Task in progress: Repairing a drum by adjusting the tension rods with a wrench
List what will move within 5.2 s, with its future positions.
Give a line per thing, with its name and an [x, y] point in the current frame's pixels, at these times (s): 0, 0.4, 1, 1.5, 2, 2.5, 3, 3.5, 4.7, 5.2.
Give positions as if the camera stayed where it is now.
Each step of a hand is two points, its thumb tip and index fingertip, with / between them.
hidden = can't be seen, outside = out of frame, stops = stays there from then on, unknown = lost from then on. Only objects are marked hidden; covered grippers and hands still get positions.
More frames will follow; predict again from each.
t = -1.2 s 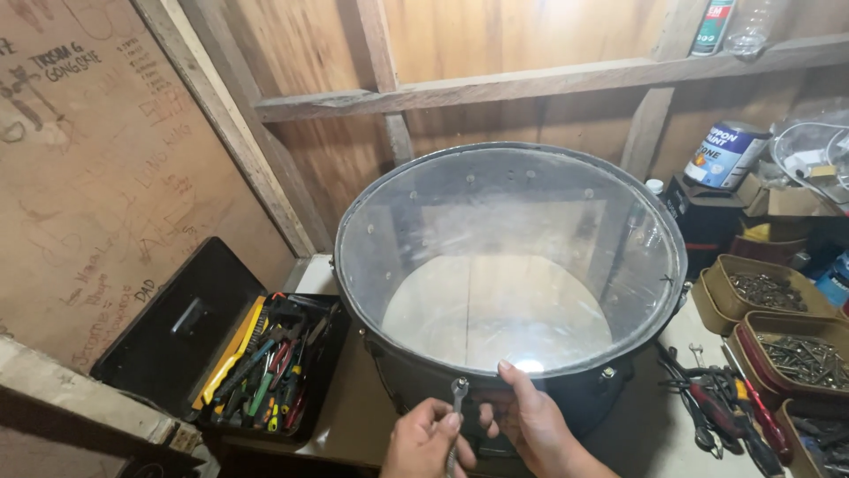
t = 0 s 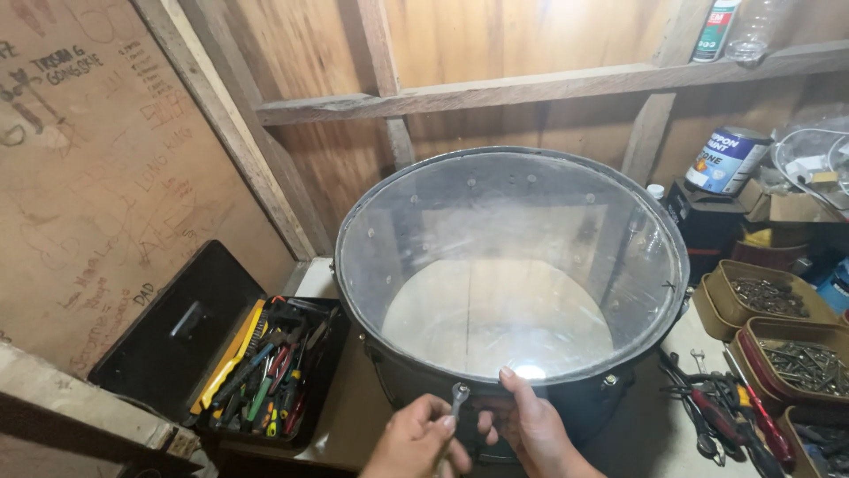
small silver wrench: [450, 425] [465, 420] [457, 427] [437, 404] [469, 425] [437, 400] [476, 427] [438, 402] [459, 426] [450, 415]
left hand: [453, 418]/[460, 426] [471, 413]/[478, 421] [462, 419]/[470, 424] [450, 401]/[466, 409] [469, 412]/[479, 420] [450, 402]/[460, 416] [471, 399]/[488, 418] [449, 399]/[455, 417] [463, 404]/[472, 417] [459, 403]/[472, 416]
right hand: [503, 368]/[474, 404] [503, 369]/[482, 412] [503, 370]/[480, 407] [504, 364]/[470, 403] [503, 369]/[477, 411] [506, 367]/[470, 403] [501, 366]/[492, 418] [503, 366]/[471, 404] stops

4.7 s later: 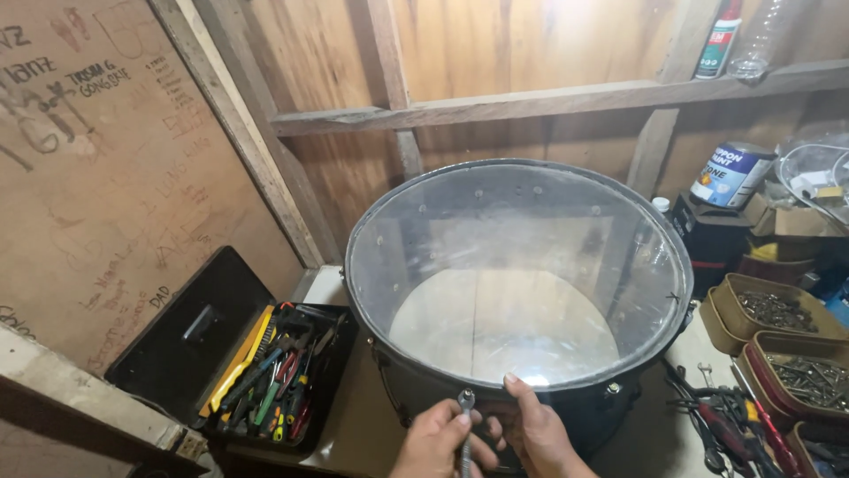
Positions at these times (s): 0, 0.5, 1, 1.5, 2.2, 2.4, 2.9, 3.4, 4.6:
small silver wrench: [466, 433] [457, 421] [470, 431] [458, 418] [376, 403] [394, 388] [367, 382] [363, 355] [443, 430]
left hand: [470, 411]/[479, 424] [466, 409]/[478, 423] [474, 410]/[482, 423] [468, 407]/[481, 422] [395, 408]/[398, 402] [413, 391]/[401, 376] [391, 389]/[382, 375] [362, 363]/[372, 376] [452, 411]/[469, 417]
right hand: [508, 377]/[480, 418] [512, 376]/[479, 417] [509, 374]/[493, 419] [511, 374]/[480, 416] [667, 372]/[626, 399] [652, 334]/[655, 376] [608, 392]/[611, 442] [533, 398]/[506, 444] [504, 385]/[465, 411]

